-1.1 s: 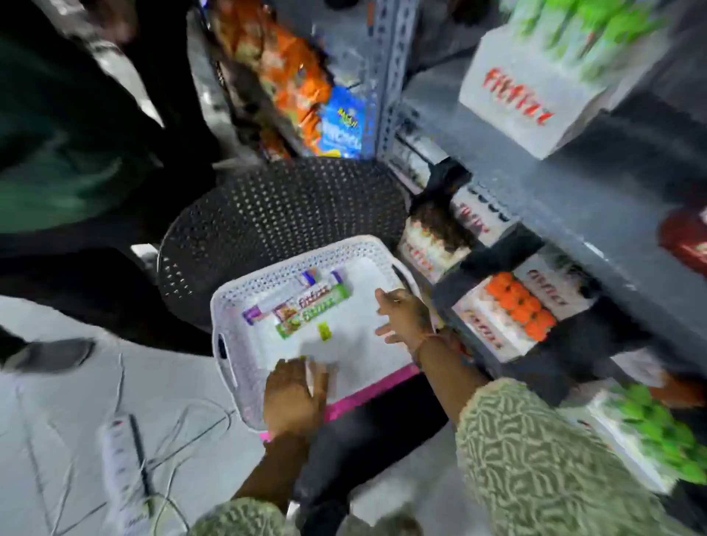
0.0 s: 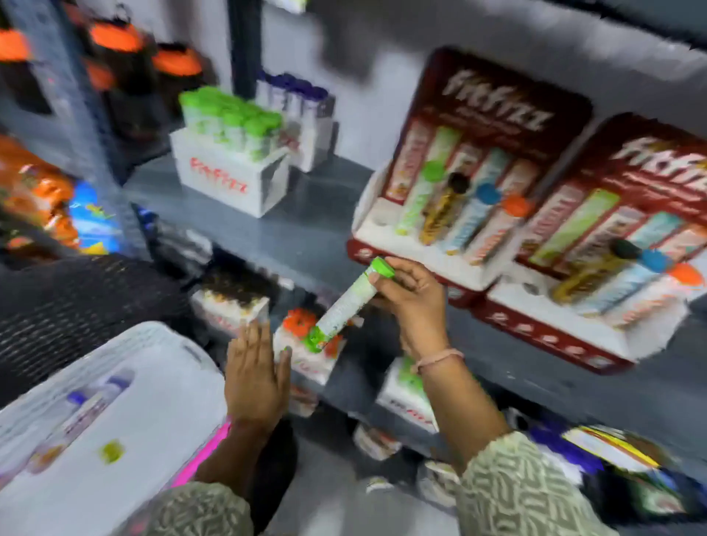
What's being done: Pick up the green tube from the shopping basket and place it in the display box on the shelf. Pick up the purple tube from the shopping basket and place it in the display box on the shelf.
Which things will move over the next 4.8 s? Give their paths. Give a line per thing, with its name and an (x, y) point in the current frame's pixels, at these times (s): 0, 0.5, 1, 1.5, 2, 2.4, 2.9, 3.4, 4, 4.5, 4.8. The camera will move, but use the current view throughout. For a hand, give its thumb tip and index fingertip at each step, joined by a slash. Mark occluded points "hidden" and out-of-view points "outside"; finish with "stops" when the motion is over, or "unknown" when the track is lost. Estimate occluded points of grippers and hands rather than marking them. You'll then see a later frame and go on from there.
green fitfizz tube: (349, 304) (626, 262) (607, 261) (603, 267) (597, 264) hidden hidden hidden (577, 271) stops
purple fitfizz tube: (81, 422) (81, 422) (81, 422) (81, 422) (81, 422) (81, 422) (83, 420) (187, 346) (557, 284) (596, 246) (586, 254)
left hand: (286, 339)/(266, 326) (469, 342)/(432, 318) (472, 347)/(437, 312) (471, 347)/(439, 311) (465, 341)/(439, 304) (178, 430)/(154, 416) (101, 503)/(77, 499) (130, 463)/(108, 465) (454, 318)/(431, 288) (458, 322)/(434, 296) (459, 323)/(432, 298)
right hand: (370, 281)/(381, 267) (617, 227)/(643, 203) (600, 230)/(622, 215) (590, 229)/(637, 228) (584, 218)/(609, 213) (249, 358)/(256, 364) (104, 375)/(125, 383) (216, 316)/(223, 313) (552, 242)/(580, 244) (582, 218)/(587, 201) (574, 222)/(589, 203)

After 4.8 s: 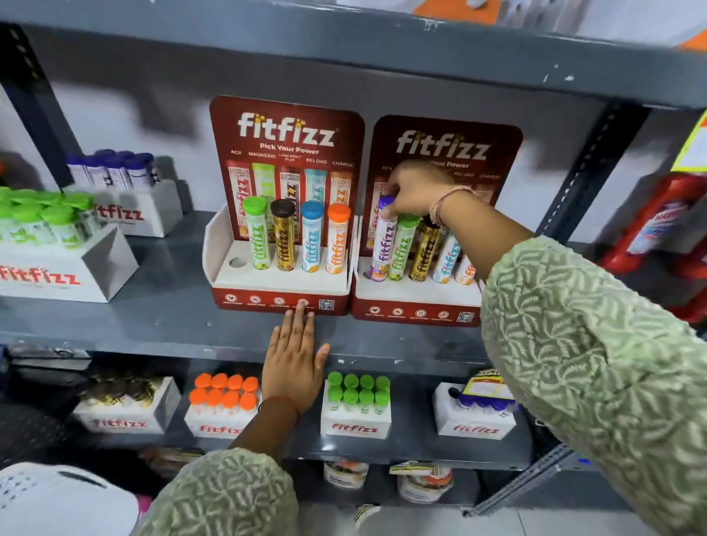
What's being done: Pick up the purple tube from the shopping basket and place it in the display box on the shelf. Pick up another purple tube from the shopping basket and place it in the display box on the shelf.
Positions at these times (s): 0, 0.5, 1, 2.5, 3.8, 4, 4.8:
purple fitfizz tube: hidden hidden hidden outside (175, 199) (194, 212) (194, 219)
left hand: (326, 334)/(306, 319) (326, 334)/(305, 320) (327, 336)/(304, 315) outside (203, 326)/(200, 321) (202, 330)/(195, 310) (202, 332)/(195, 303)
right hand: (378, 214)/(388, 195) (366, 204)/(389, 201) (367, 221)/(388, 211) outside (177, 149)/(212, 150) (192, 169)/(215, 165) (216, 180)/(198, 184)

